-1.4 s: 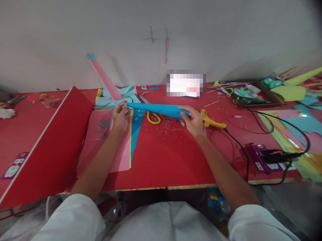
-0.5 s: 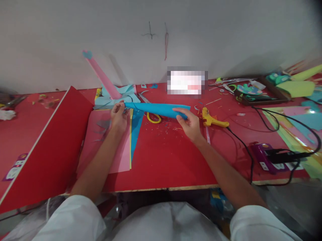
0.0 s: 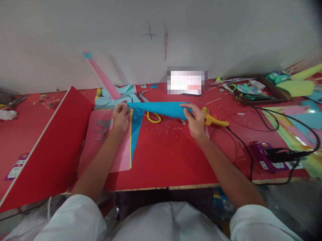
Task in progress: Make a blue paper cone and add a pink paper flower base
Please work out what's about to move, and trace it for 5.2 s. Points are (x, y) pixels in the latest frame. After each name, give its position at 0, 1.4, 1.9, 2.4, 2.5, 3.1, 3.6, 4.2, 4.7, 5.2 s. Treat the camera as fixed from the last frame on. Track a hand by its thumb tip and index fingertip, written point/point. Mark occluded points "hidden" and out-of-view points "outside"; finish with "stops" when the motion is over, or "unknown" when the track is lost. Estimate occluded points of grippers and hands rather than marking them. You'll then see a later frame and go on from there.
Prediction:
blue paper cone: (160, 108) (157, 107) (157, 106) (156, 105) (156, 105) (155, 103) (157, 104) (156, 104) (160, 105) (160, 108)
right hand: (183, 108)/(179, 107) (197, 104)/(186, 104) (195, 104)/(189, 112) (200, 103)/(193, 116) (200, 103)/(193, 117) (186, 110)/(183, 119) (182, 110)/(186, 121) (182, 110)/(183, 116) (187, 107)/(190, 115) (187, 107)/(189, 114)

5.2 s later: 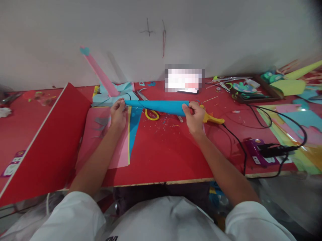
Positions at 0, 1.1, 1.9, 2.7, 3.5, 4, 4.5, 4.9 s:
blue paper cone: (158, 106) (155, 100) (156, 101) (159, 102) (159, 102) (156, 103) stops
right hand: (184, 104)/(186, 112) (183, 105)/(183, 112) (177, 108)/(177, 111) (184, 103)/(184, 110) (178, 106)/(179, 109) (186, 103)/(185, 103) (191, 101)/(192, 104) (191, 101)/(189, 104)

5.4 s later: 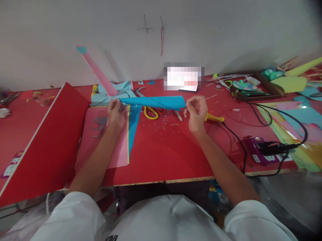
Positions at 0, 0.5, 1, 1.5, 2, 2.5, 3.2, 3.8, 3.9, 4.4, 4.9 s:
right hand: (187, 102)/(189, 103) (192, 103)/(191, 107) (185, 103)/(189, 104) (185, 103)/(190, 105) (185, 102)/(189, 106) (193, 103)/(194, 107) (193, 102)/(189, 107) (185, 102)/(190, 106) stops

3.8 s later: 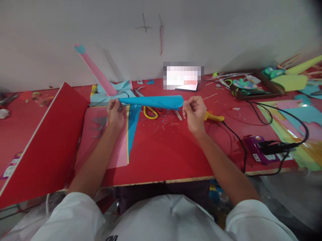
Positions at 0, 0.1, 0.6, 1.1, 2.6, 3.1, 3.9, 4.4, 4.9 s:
right hand: (185, 101)/(190, 105) (184, 101)/(189, 105) (186, 101)/(188, 104) (186, 101)/(189, 103) (191, 103)/(193, 104) (194, 103)/(192, 106) (181, 105)/(185, 105) (181, 106)/(184, 107) (184, 105)/(183, 107)

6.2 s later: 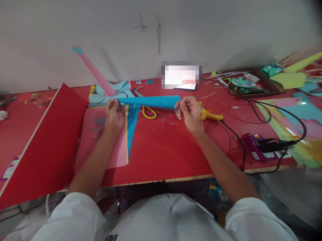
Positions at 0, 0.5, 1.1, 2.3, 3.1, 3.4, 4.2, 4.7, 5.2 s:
right hand: (181, 101)/(183, 105) (189, 100)/(187, 108) (180, 103)/(184, 104) (181, 105)/(184, 106) (180, 104)/(183, 105) (180, 105)/(183, 106) (184, 101)/(182, 104) (177, 103)/(181, 97) (180, 103)/(178, 105)

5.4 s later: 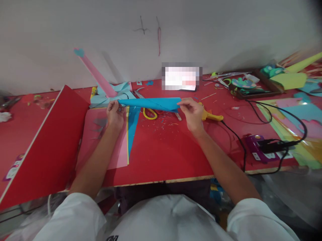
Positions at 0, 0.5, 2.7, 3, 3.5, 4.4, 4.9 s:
blue paper cone: (151, 104) (152, 104) (154, 105) (153, 105) (145, 105) (141, 106) (138, 106)
left hand: (118, 99)/(116, 104) (120, 100)/(117, 104) (122, 99)/(119, 102) (127, 102)/(117, 94) (126, 101)/(124, 101) (134, 107)/(131, 105) (133, 107)/(131, 105)
right hand: (180, 103)/(179, 105) (179, 103)/(179, 102) (175, 106)/(175, 101) (174, 106)/(174, 103) (165, 118)/(158, 119) (165, 114)/(163, 113) (163, 118)/(161, 110)

